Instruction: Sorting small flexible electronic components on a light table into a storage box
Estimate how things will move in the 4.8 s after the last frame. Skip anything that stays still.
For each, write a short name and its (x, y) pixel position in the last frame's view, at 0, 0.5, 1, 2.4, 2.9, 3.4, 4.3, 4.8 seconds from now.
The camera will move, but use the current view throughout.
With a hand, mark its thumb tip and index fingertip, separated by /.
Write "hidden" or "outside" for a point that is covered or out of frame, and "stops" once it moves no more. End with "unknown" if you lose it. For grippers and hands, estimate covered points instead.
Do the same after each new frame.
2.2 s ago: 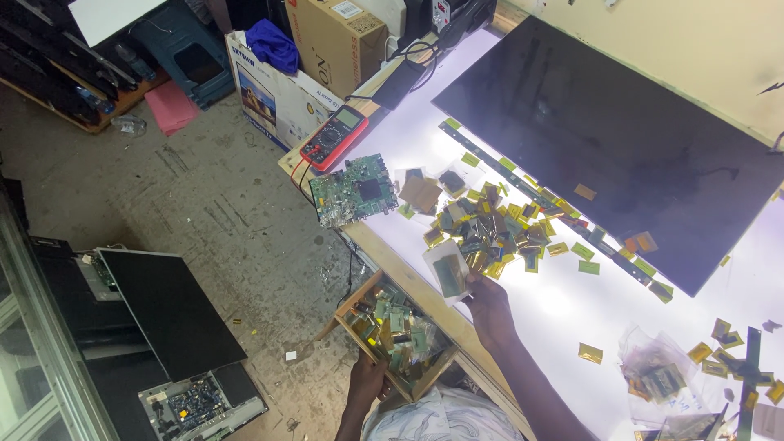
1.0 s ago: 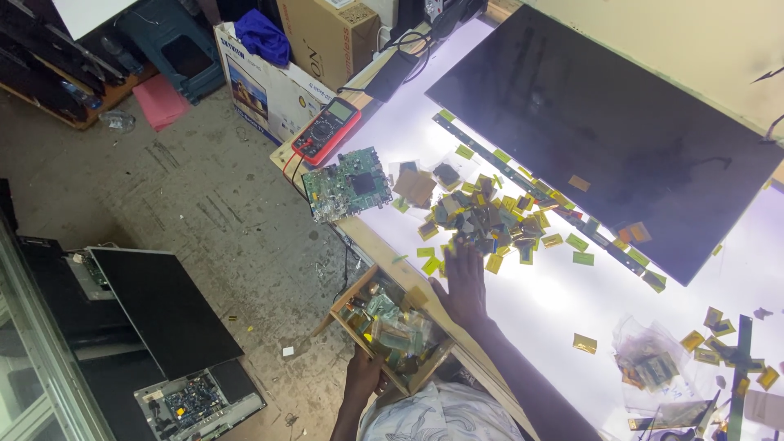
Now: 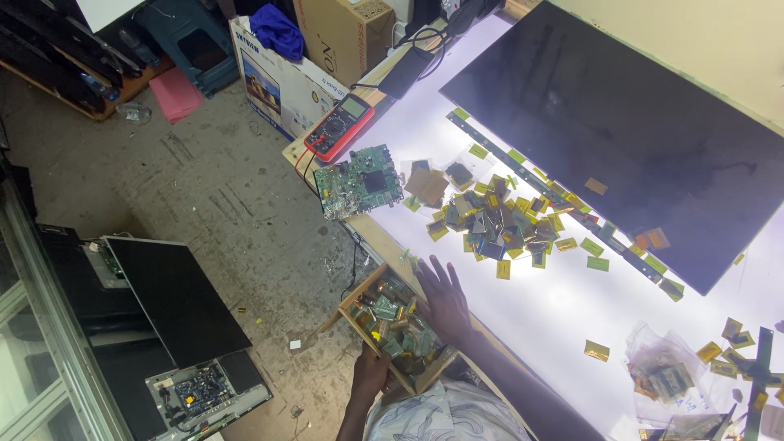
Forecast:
right hand: (415, 298)/(413, 267) (401, 262)/(403, 231) (412, 323)/(405, 288) (386, 294)/(382, 265) (433, 301)/(446, 267) (454, 282)/(466, 250) (399, 359)/(389, 326) (420, 307)/(416, 272)

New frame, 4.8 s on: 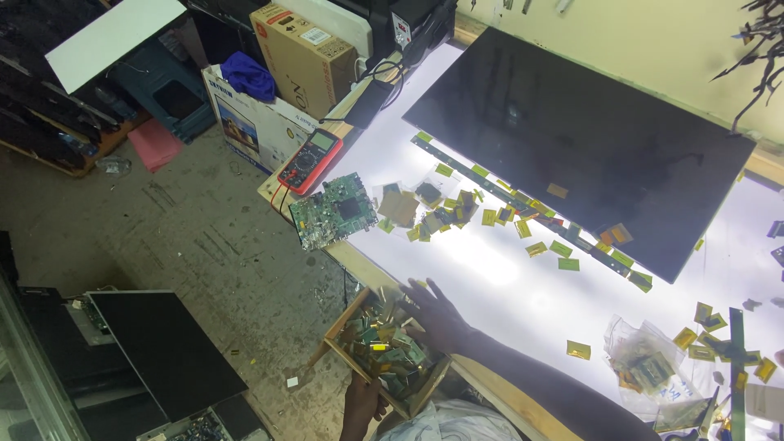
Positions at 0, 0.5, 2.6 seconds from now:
pile of yellow flex components: (447, 214) (433, 219) (507, 277)
right hand: (402, 326)/(395, 292) (415, 260)/(416, 235) (418, 321)/(425, 286)

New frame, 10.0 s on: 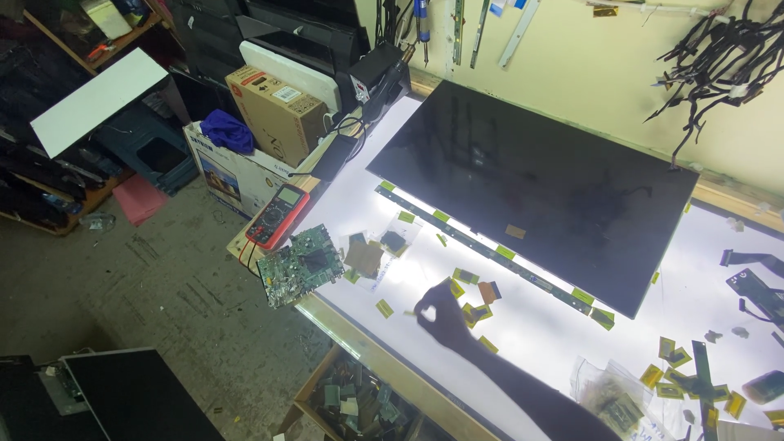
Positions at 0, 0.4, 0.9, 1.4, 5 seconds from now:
orange flex connector: (490, 292) (490, 292) (441, 326) (386, 366) hidden
right hand: (418, 313)/(419, 309) (450, 318)/(447, 302) (413, 348)/(421, 316) (393, 341)/(391, 315) (517, 238)/(522, 242)

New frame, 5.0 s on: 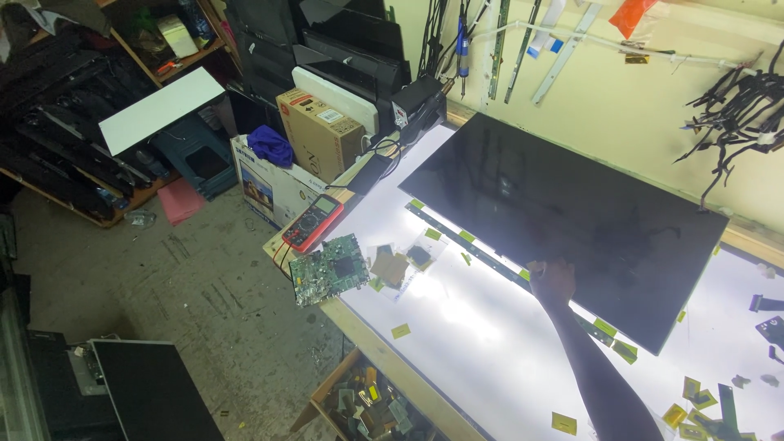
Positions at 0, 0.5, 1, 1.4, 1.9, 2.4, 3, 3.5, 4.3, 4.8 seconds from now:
clear bag with dark chip: (419, 256) (419, 256) (420, 264) (411, 321) (408, 339) (377, 376) (382, 370) (379, 411) (375, 419) (375, 419)
brown cardboard piece: (390, 268) (390, 268) (390, 268) (390, 268) (390, 268) (390, 268) (390, 268) (390, 268) (391, 267) (391, 379)
right hand: (539, 265)/(544, 270) (447, 282)/(446, 271) (435, 273)/(432, 270) (427, 330)/(422, 329) (426, 342)/(417, 343) (387, 389)/(387, 392) (394, 375)/(390, 374) (405, 403)/(410, 411) (398, 283)/(411, 282) (407, 380)/(413, 388)

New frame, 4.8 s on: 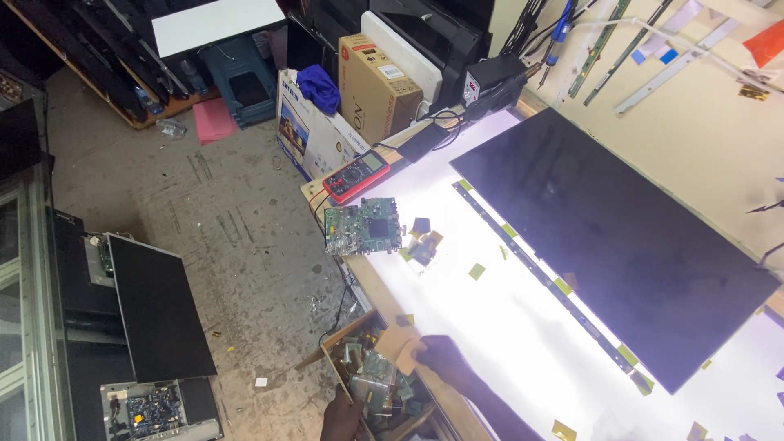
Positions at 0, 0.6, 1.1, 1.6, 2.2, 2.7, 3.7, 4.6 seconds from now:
brown cardboard piece: (401, 347) (387, 380) stops
clear bag of yellow flex components: (424, 250) (424, 250) (419, 246) (482, 280) (502, 310) (496, 318) (475, 325) (464, 326)
left hand: (360, 400)/(351, 393) (363, 394)/(351, 391) (363, 391)/(343, 377) (361, 398)/(350, 391) (359, 404)/(348, 386) (358, 405)/(351, 389) (361, 397)/(358, 401) (363, 404)/(348, 393)
right hand: (419, 352)/(424, 361) (431, 269)/(445, 267) (437, 250)/(437, 252) (497, 294)/(500, 296) (525, 317)/(520, 300) (525, 321)/(521, 302) (490, 309)/(481, 313) (429, 244)/(425, 251)

